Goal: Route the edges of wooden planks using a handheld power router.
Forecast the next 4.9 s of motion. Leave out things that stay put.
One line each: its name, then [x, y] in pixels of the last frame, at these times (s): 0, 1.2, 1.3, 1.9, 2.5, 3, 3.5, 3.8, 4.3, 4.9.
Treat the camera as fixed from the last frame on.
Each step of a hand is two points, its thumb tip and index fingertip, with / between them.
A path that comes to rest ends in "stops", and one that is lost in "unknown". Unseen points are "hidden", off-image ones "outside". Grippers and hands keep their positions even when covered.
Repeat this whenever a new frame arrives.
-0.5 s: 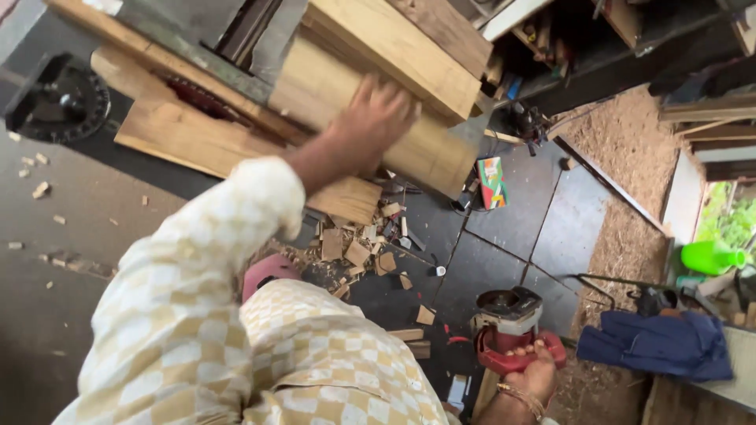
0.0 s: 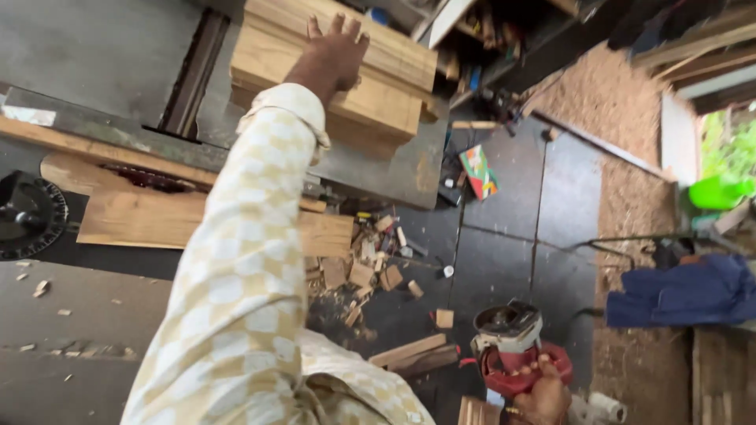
red handheld power router: [515, 347] [411, 285] [406, 280] [401, 268] [397, 261] [396, 254] [398, 250] [398, 249] [401, 242] [405, 233]
light wooden plank: [325, 80] hidden hidden [360, 84] stops
wooden plank with dark grain: [213, 224] [221, 218] [222, 217] [231, 214] [230, 213] [240, 219] [249, 216] [251, 213] [258, 213] [259, 209]
left hand: [353, 88]/[365, 40] [256, 254]/[244, 187] [259, 254]/[245, 187] [260, 251]/[249, 188] [261, 250]/[247, 187] [262, 245]/[247, 190] [265, 243]/[250, 187] [266, 240]/[251, 187] stops
right hand: [545, 358]/[539, 361] [429, 277]/[432, 269] [421, 273]/[423, 266] [414, 261]/[416, 255] [412, 258]/[415, 255] [414, 255]/[417, 252] [416, 251]/[419, 248] [415, 251]/[417, 246] [422, 244]/[423, 237] [424, 232]/[427, 229]

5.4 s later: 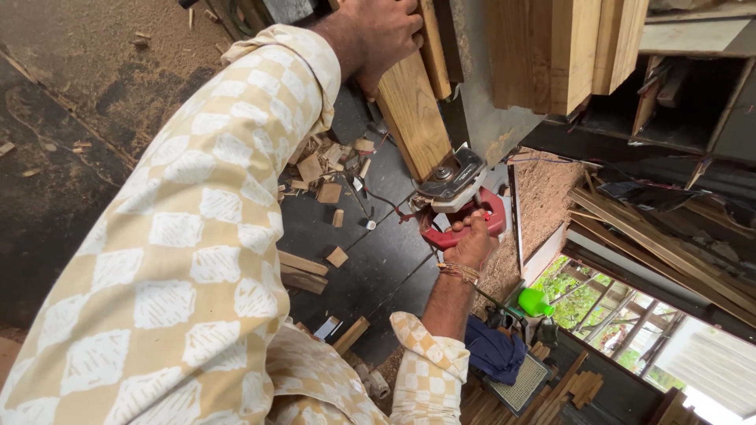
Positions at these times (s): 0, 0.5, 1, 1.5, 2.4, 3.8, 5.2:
red handheld power router: [457, 197] [462, 187] [436, 251] [410, 316] [428, 309] [427, 211] [434, 203]
wooden plank with dark grain: [387, 57] [386, 54] [369, 23] [242, 21] outside [379, 58] [382, 53]
left hand: [362, 94]/[410, 31] [359, 95]/[410, 33] [364, 88]/[413, 23] [253, 94]/outside [330, 29]/outside [350, 89]/[403, 35] [359, 92]/[403, 38]
right hand: [476, 211]/[478, 210] [479, 201]/[482, 197] [456, 267]/[455, 267] [423, 331]/[425, 333] [439, 324]/[442, 324] [447, 223]/[448, 220] [452, 219]/[455, 216]

